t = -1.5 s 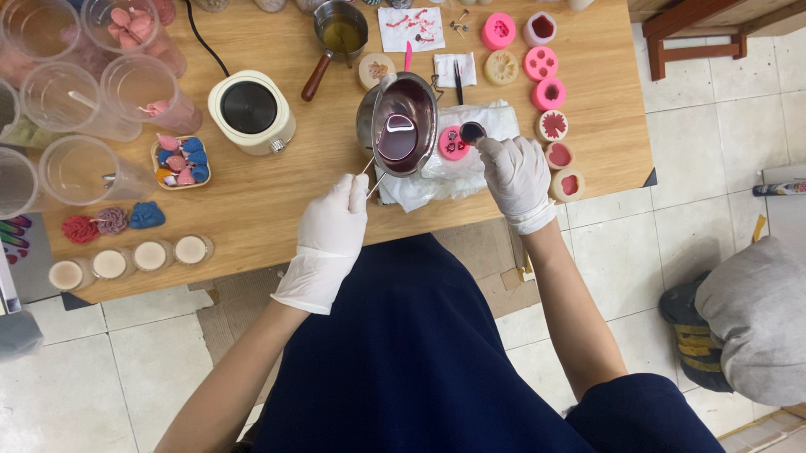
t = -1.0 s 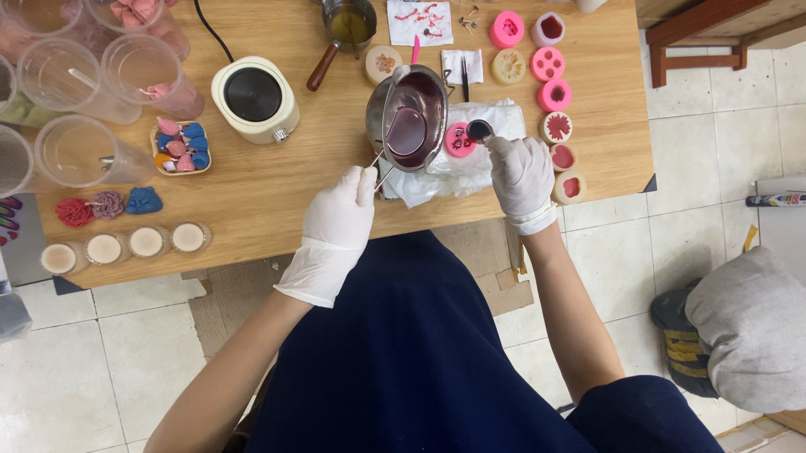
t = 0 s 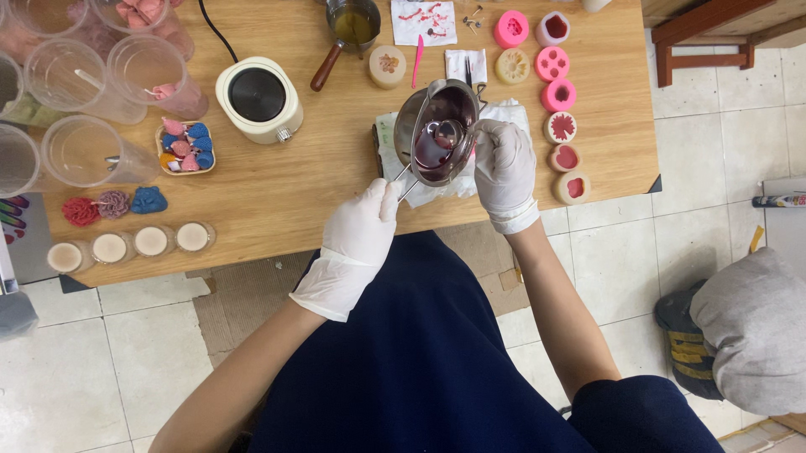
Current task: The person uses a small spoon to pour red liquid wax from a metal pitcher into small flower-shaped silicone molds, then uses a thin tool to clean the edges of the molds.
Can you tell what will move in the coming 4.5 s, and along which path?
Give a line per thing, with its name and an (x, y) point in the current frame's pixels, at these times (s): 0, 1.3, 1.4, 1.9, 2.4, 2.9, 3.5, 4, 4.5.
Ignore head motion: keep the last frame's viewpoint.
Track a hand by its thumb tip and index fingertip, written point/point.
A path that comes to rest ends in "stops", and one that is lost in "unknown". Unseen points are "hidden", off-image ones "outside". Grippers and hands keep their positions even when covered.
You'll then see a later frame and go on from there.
steel melting pitcher with wire handle: (438, 131) (419, 122) stops
small metal spoon: (450, 132) (490, 130) stops
left hand: (396, 187)/(388, 194) (380, 179)/(372, 189) stops
right hand: (483, 133)/(481, 129) (518, 136)/(517, 135) (514, 136)/(515, 135) (509, 140)/(509, 136) (505, 144)/(499, 139) (505, 145)/(498, 141) (501, 150)/(492, 144) (502, 154)/(491, 147) (502, 158)/(487, 149)

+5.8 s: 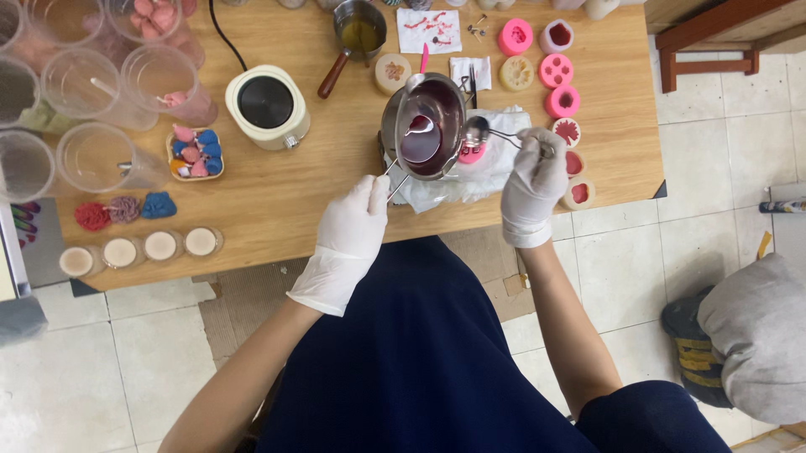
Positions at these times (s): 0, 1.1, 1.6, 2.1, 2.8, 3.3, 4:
steel melting pitcher with wire handle: (426, 126) (269, 100) (256, 91) stops
small metal spoon: (485, 131) (266, 103) stops
left hand: (384, 181)/(381, 189) (237, 174)/(263, 201) (229, 165)/(255, 189) (223, 177)/(242, 184) (362, 185)/(334, 147) (371, 228)/(354, 213) (392, 207)/(376, 190)
right hand: (530, 136)/(530, 131) (366, 188)/(370, 161) (374, 199)/(374, 177) (377, 213)/(376, 190) (429, 198)/(427, 175) (444, 66)/(451, 68) (429, 71)/(437, 74)

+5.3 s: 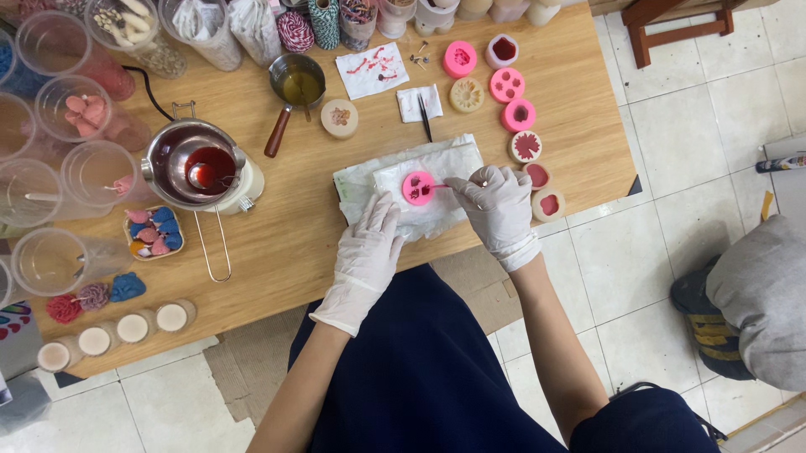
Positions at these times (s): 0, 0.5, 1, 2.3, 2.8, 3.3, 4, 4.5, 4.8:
thin pink plastic tool: (441, 185) (435, 187) (432, 186) (428, 184) (428, 184) (431, 181) (377, 177) (235, 156) (233, 152)
left hand: (401, 238)/(393, 209) (402, 238)/(394, 210) (402, 237)/(394, 208) (401, 238)/(395, 206) (403, 236)/(395, 208) (404, 238)/(397, 208) (326, 221)/(310, 206) (213, 247)/(231, 242) (212, 245)/(236, 238)
right hand: (456, 192)/(449, 181) (449, 192)/(443, 182) (449, 192)/(439, 181) (447, 191)/(434, 182) (446, 187)/(433, 178) (447, 186)/(442, 177) (380, 170)/(376, 178) (234, 148)/(257, 149) (232, 144)/(253, 141)

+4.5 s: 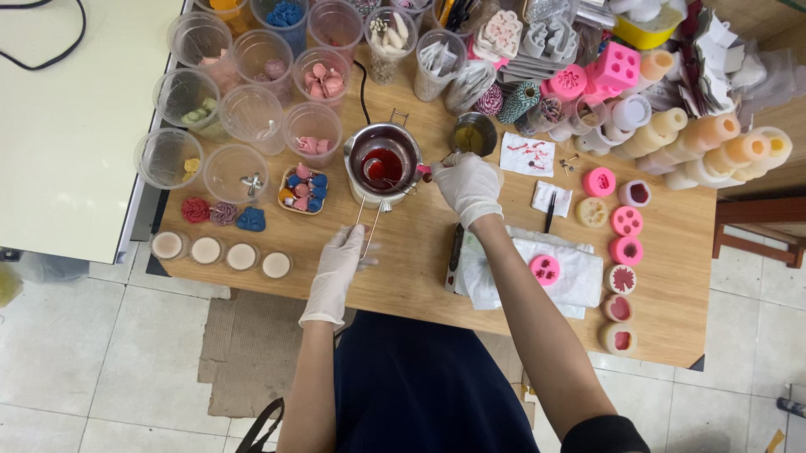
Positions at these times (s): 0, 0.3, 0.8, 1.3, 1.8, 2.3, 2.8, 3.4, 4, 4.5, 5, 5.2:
thin pink plastic tool: (426, 169) (423, 165) (564, 192) (605, 263) (427, 168) (429, 171) (431, 173) (578, 214) (577, 273) (571, 271) stops
left hand: (358, 226)/(367, 229) (359, 224)/(374, 227) (363, 228)/(348, 222) (369, 227)/(341, 213) (360, 220)/(363, 213) (364, 221)/(365, 213) (366, 226)/(370, 218) (368, 219)/(360, 204) (387, 220)/(374, 196) (394, 222)/(381, 205) stops
right hand: (433, 164)/(444, 172) (430, 159)/(442, 165) (568, 201)/(568, 195) (600, 276)/(620, 251) (437, 165)/(440, 166) (457, 165)/(457, 160) (441, 177)/(440, 172) (576, 223)/(587, 212) (582, 281)/(588, 278) (574, 281)/(581, 276) (573, 283)/(577, 277) (573, 283)/(574, 274)

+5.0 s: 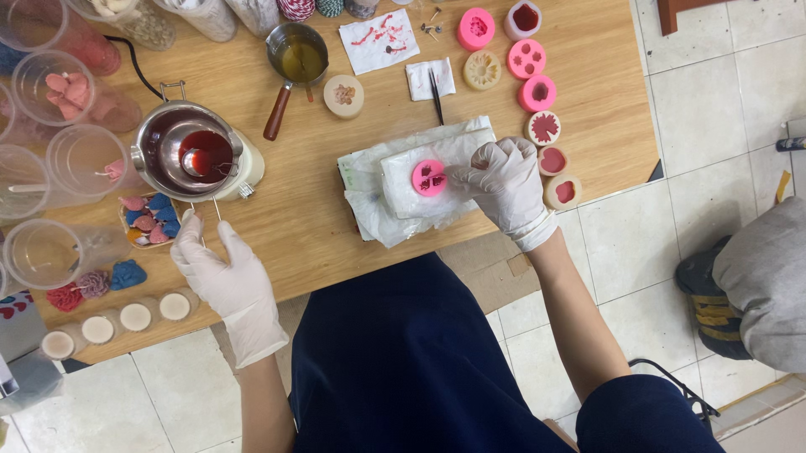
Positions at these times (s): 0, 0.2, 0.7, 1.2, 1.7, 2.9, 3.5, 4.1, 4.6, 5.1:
thin pink plastic tool: (447, 175) (446, 174) (447, 173) (465, 158) (361, 154) (224, 143) (467, 119) (456, 161) (450, 160) (450, 160)
left hand: (225, 226)/(197, 216) (227, 227)/(197, 216) (230, 228)/(200, 216) (216, 229)/(186, 219) (201, 232)/(203, 231) (202, 223)/(228, 213) (207, 232)/(149, 231) (265, 218)/(229, 205) (271, 214)/(234, 199) (271, 216)/(235, 202)
right hand: (455, 184)/(454, 177) (456, 184)/(450, 175) (456, 183)/(448, 174) (468, 162)/(471, 152) (373, 149)/(371, 156) (222, 135)/(244, 128) (480, 133)/(479, 116) (472, 168)/(465, 155) (461, 169)/(460, 156) (462, 169)/(463, 157)

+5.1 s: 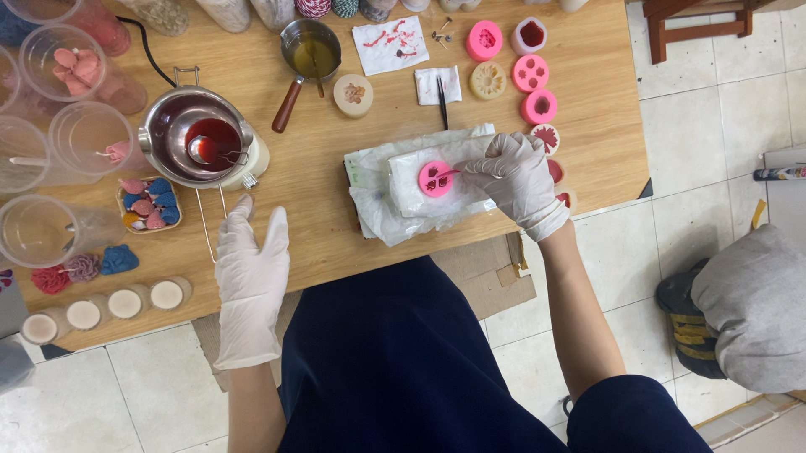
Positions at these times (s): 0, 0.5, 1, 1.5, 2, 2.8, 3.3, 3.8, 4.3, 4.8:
steel melting pitcher with wire handle: (196, 136) (196, 136) (196, 136) (196, 136) (199, 143) (198, 147) (196, 146) (179, 145) stops
thin pink plastic tool: (456, 172) (455, 171) (456, 163) (415, 150) (225, 127) (210, 145) (267, 109) (321, 75) (396, 85) (386, 84)
left hand: (281, 215)/(245, 200) (282, 217)/(246, 202) (281, 219)/(247, 203) (214, 221)/(177, 224) (214, 210)/(246, 205) (212, 213)/(242, 206) (209, 213)/(241, 210) (162, 238)/(138, 223) (223, 333)/(190, 239) (313, 345)/(296, 253)
right hand: (467, 182)/(469, 171) (467, 182)/(467, 168) (472, 175)/(468, 155) (434, 148)/(430, 149) (235, 118)/(260, 111) (232, 129)/(227, 121) (292, 143)/(284, 135) (336, 97)/(341, 91) (397, 92)/(397, 89) (466, 75)/(471, 59)

